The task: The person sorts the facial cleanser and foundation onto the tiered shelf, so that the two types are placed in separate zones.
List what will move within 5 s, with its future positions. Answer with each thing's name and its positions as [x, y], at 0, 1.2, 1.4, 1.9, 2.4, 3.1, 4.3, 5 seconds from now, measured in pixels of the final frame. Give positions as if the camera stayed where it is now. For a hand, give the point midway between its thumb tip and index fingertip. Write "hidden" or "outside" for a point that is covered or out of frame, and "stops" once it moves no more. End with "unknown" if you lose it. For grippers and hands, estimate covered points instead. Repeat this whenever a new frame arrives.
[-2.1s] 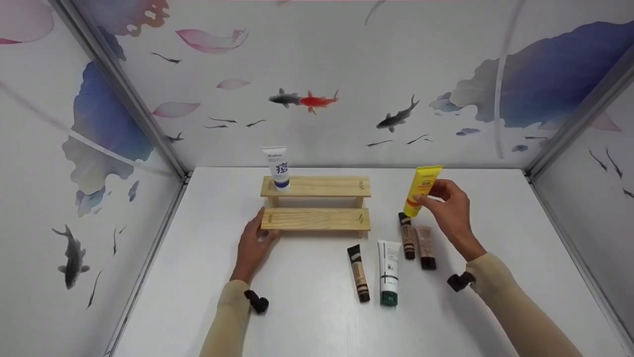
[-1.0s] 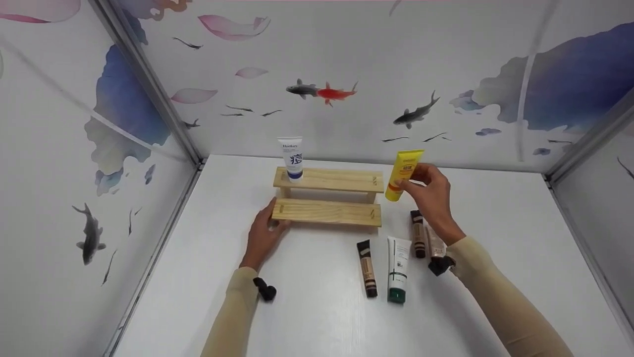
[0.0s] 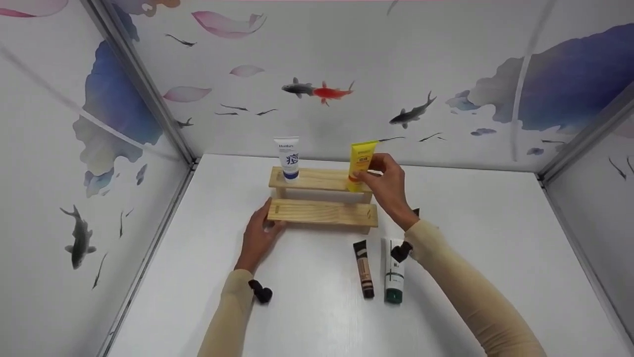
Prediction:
yellow cleanser tube: [360, 166] [335, 161] [331, 161] [324, 160] [319, 161] stops
right hand: [364, 166] [340, 161] [335, 160] [329, 159] [324, 160] [328, 167] [384, 193] [405, 211]

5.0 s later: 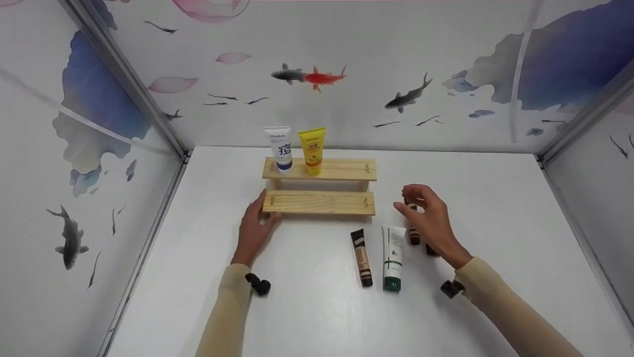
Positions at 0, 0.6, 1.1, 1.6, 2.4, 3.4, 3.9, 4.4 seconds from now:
right hand: [402, 198] [406, 221] [412, 235] [414, 244] [405, 252] [396, 251] stops

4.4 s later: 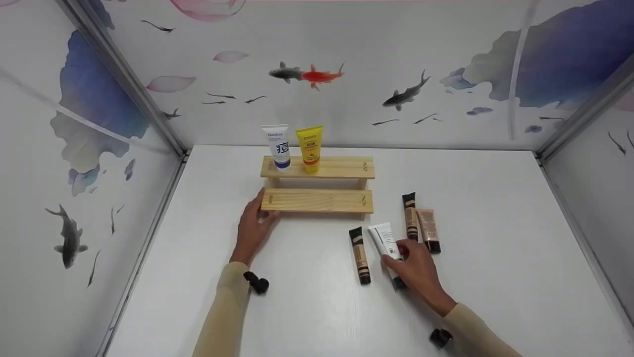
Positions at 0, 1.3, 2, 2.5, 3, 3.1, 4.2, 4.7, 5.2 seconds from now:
white tube with green cap: [389, 254] [397, 243] [408, 231] [413, 216] [411, 203] [411, 200] [401, 179] [390, 173] [380, 166]
right hand: [392, 252] [402, 243] [411, 231] [417, 216] [416, 203] [415, 201] [404, 182] [394, 175] [384, 167]

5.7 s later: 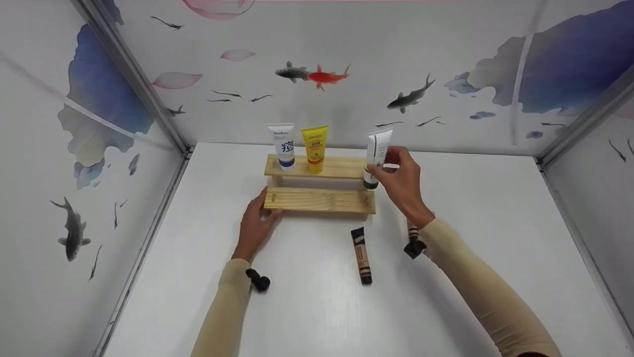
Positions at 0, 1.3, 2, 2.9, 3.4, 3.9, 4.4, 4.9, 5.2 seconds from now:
white tube with green cap: [375, 159] [353, 146] [347, 146] stops
right hand: [379, 160] [357, 149] [351, 147] [353, 149] [361, 165] [368, 181] [369, 200] [371, 214] [370, 223]

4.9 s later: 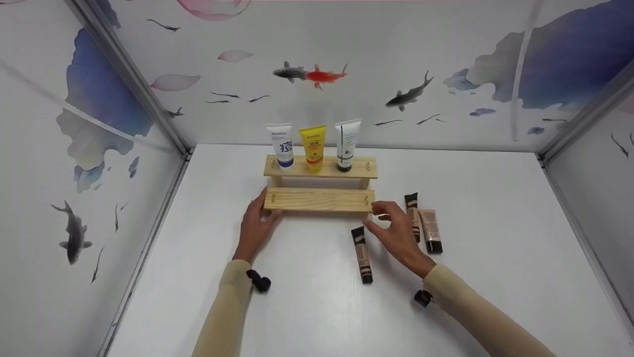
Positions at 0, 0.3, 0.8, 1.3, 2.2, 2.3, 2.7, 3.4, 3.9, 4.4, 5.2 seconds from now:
slim black and tan foundation tube: [363, 255] [363, 255] [363, 255] [363, 255] [361, 256] [360, 256] [358, 256] [364, 245] [374, 233] [378, 223] [379, 202]
right hand: [371, 213] [370, 222] [368, 236] [366, 244] [363, 249] [362, 250] [361, 253] [369, 243] [378, 233] [381, 225] [383, 203]

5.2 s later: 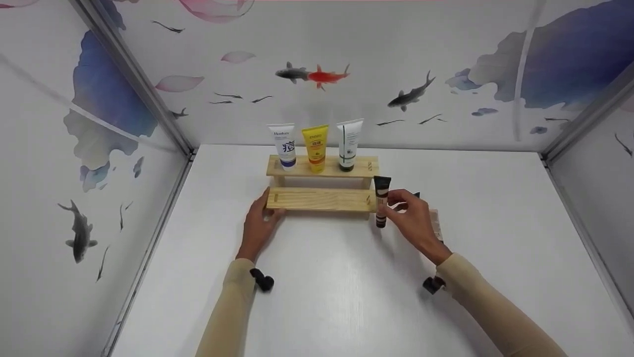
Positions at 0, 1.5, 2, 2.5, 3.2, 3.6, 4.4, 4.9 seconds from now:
slim black and tan foundation tube: [381, 201] [357, 188] [343, 187] [331, 188] [314, 185] [305, 185] [289, 184] [286, 184]
right hand: [385, 203] [360, 191] [347, 190] [335, 189] [317, 187] [309, 186] [294, 186] [292, 185]

